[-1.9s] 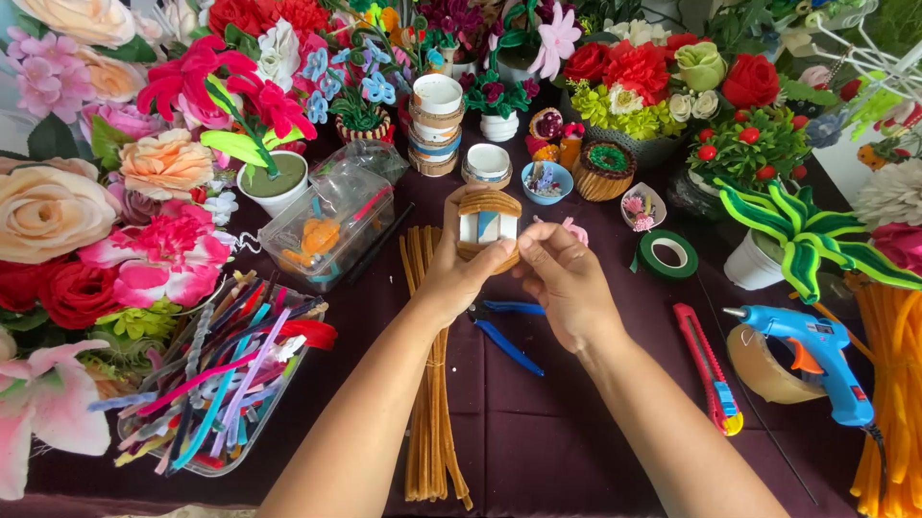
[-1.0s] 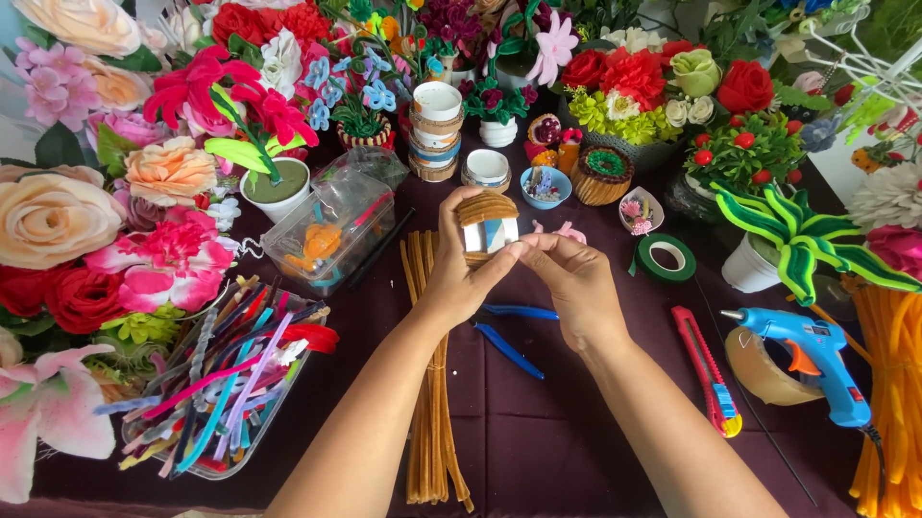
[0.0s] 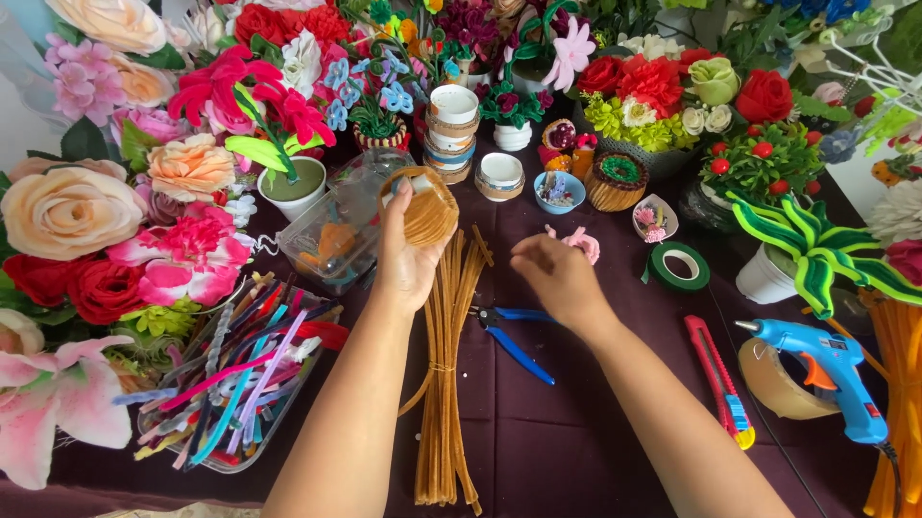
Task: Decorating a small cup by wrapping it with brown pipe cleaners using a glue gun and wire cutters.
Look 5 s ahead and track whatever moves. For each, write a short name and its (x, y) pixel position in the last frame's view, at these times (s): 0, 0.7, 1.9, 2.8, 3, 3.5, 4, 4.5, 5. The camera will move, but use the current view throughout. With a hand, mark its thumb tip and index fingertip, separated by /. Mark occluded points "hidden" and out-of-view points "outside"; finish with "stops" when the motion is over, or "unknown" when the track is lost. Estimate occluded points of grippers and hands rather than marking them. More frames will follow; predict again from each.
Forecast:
small cup wrapped in brown pipe cleaners: (424, 207) (446, 198) (494, 235) (490, 247) (491, 250) (495, 262) (499, 256) (504, 277) (506, 270)
short brown pipe cleaner piece: (483, 246) (486, 249) (498, 231) (491, 238) (492, 240) (496, 238) (504, 238) hidden hidden
left hand: (407, 183)/(416, 182) (468, 211)/(429, 169) (528, 252)/(503, 198) (512, 234)/(505, 216) (513, 234)/(510, 226) (518, 239)/(515, 251) (533, 252)/(513, 228) (544, 282)/(528, 243) (534, 300)/(524, 245)
right hand: (514, 264)/(514, 254) (502, 249)/(497, 238) (524, 256)/(517, 250) (517, 271)/(509, 253) (515, 277)/(508, 255) (519, 268)/(512, 262) (545, 252)/(536, 240) (530, 264)/(522, 258) (525, 284)/(521, 280)

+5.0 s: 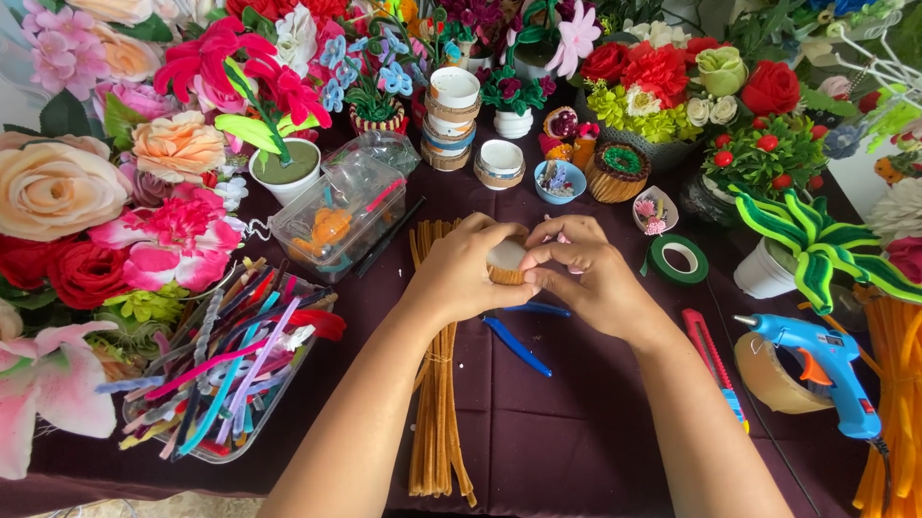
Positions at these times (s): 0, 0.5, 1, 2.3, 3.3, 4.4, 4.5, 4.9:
small cup wrapped in brown pipe cleaners: (507, 262) (509, 249) (508, 223) (470, 246) (469, 241) (489, 217) (488, 217) (495, 223)
long brown pipe cleaner: hidden hidden hidden hidden (731, 295) (569, 288) stops
left hand: (535, 293)/(526, 237) (521, 281)/(530, 218) (510, 239)/(528, 170) (498, 271)/(468, 203) (495, 262)/(467, 203) (522, 228)/(495, 177) (521, 227)/(495, 178) (513, 224)/(497, 186)
right hand: (526, 276)/(522, 272) (522, 276)/(522, 262) (524, 254)/(529, 237) (447, 397)/(447, 402) (821, 226)/(840, 207) (533, 254)/(512, 237) stops

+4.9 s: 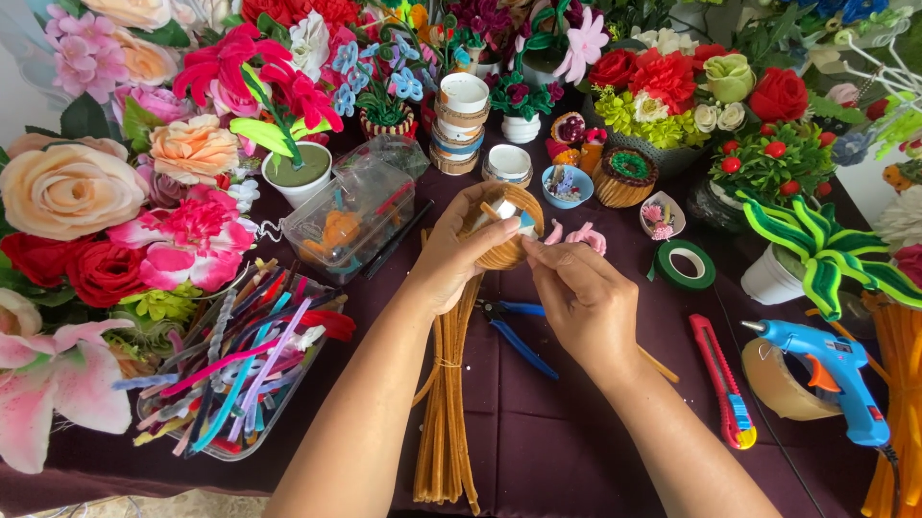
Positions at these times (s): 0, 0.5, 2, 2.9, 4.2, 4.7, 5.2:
long brown pipe cleaner: (579, 294) (570, 293) (568, 302) (579, 333) (583, 364) (565, 278) (575, 279)
left hand: (521, 227)/(505, 190) (520, 228)/(505, 190) (524, 232)/(502, 188) (529, 248)/(506, 191) (532, 278)/(515, 204) (511, 225)/(491, 188) (510, 228)/(507, 201)
right hand: (537, 255)/(518, 242) (541, 252)/(525, 237) (551, 263)/(530, 247) (546, 237)/(534, 227) (519, 254)/(514, 245) (516, 243)/(515, 239) (527, 242)/(515, 239)

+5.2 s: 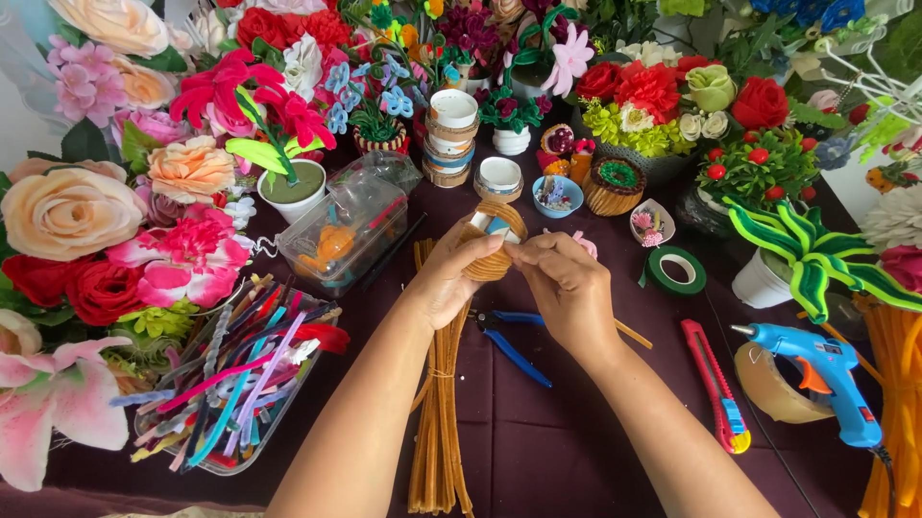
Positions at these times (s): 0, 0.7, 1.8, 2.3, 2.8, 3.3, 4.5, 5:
small cup wrapped in brown pipe cleaners: (491, 239) (464, 233) (463, 228) (463, 228) (463, 228) (462, 228) (434, 217) (473, 232)
blue-handled wire cutters: (509, 335) (502, 334) (510, 274) (509, 275) (510, 275) (506, 275) (501, 283) (496, 336)
long brown pipe cleaner: (565, 288) (576, 244) (594, 214) (584, 214) (627, 211) (615, 198) (582, 304) (582, 304)
left hand: (500, 239)/(498, 213) (469, 214)/(464, 213) (486, 228)/(462, 200) (486, 226)/(462, 202) (485, 228)/(461, 200) (488, 230)/(459, 194) (447, 209)/(432, 185) (489, 236)/(480, 202)
right hand: (516, 252)/(504, 250) (511, 368)/(516, 312) (502, 277)/(493, 276) (499, 272)/(489, 299) (501, 273)/(491, 302) (499, 276)/(489, 298) (483, 300)/(511, 285) (520, 260)/(514, 255)

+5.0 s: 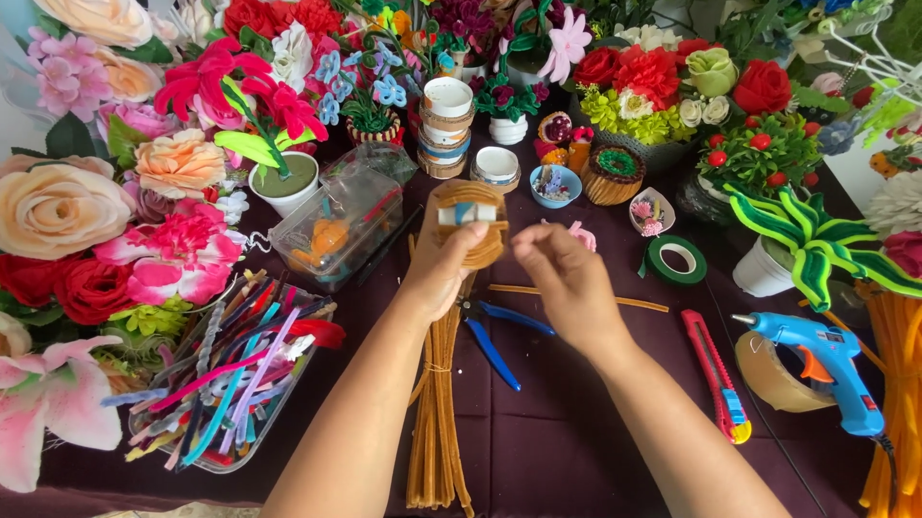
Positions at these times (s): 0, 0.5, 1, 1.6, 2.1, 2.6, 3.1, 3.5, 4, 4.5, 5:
small cup wrapped in brown pipe cleaners: (470, 223) (493, 235) (493, 229) (498, 231) (479, 231) (454, 227) (482, 219) (485, 226) (485, 229) (507, 260) (508, 259)
long brown pipe cleaner: (579, 295) (579, 295) (579, 295) (579, 295) (579, 295) (572, 284) (563, 252) (553, 274) (547, 285) (549, 339) (551, 342)
left hand: (485, 227)/(476, 192) (508, 237)/(497, 197) (529, 246)/(486, 193) (527, 249)/(492, 192) (476, 214)/(493, 207) (400, 184)/(479, 219) (530, 252)/(481, 188) (523, 239)/(485, 189) (518, 233)/(489, 191) (539, 281)/(527, 227) (540, 291)/(533, 229)
right hand: (518, 251)/(511, 246) (529, 241)/(522, 247) (528, 236)/(522, 244) (513, 238)/(508, 244) (516, 272)/(521, 261) (537, 268)/(542, 270) (541, 237)/(530, 229) (528, 249)/(517, 245) (520, 246)/(507, 243) (529, 262)/(520, 258) (529, 269)/(513, 257)

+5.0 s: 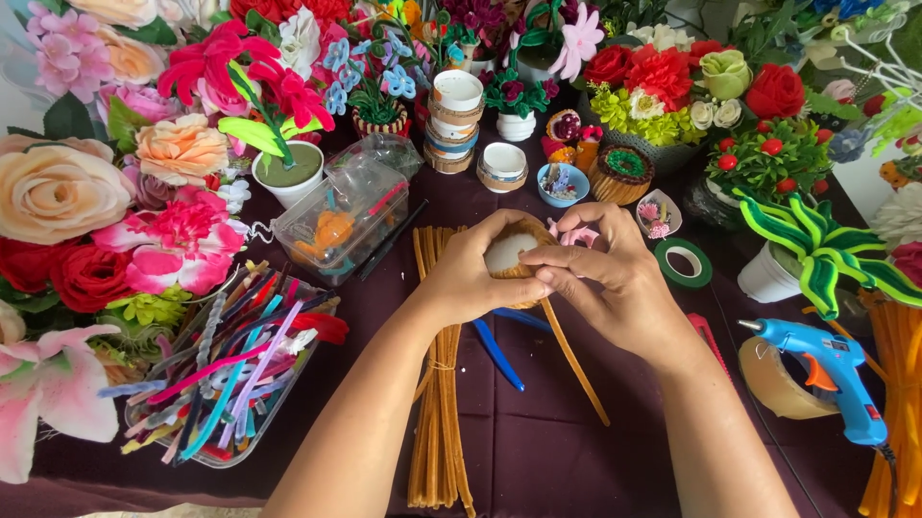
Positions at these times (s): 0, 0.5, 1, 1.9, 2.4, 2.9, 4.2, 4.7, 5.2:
small cup wrapped in brown pipe cleaners: (517, 259) (519, 260) (493, 228) (502, 239) (456, 213) (453, 211) (455, 213) (454, 206) (501, 233)
blue-handled wire cutters: (498, 329) (498, 329) (498, 329) (498, 329) (491, 329) (520, 262) (519, 257) (499, 333) (507, 332)
long brown pipe cleaner: (565, 345) (556, 358) (565, 272) (578, 267) (536, 187) (553, 181) (535, 224) (499, 267) hidden
left hand: (549, 292)/(543, 229) (553, 305)/(541, 226) (524, 237)/(504, 195) (524, 241)/(516, 202) (467, 191)/(452, 182) (471, 192)/(444, 175) (474, 194)/(448, 173) (458, 190)/(450, 166) (527, 241)/(506, 195)
right hand: (539, 269)/(523, 257) (541, 284)/(538, 277) (524, 267)/(533, 251) (533, 247)/(528, 242) (476, 371)/(505, 302) (520, 276)/(508, 265) (506, 268)/(508, 260) (490, 310)/(499, 295) (542, 241)/(532, 244)

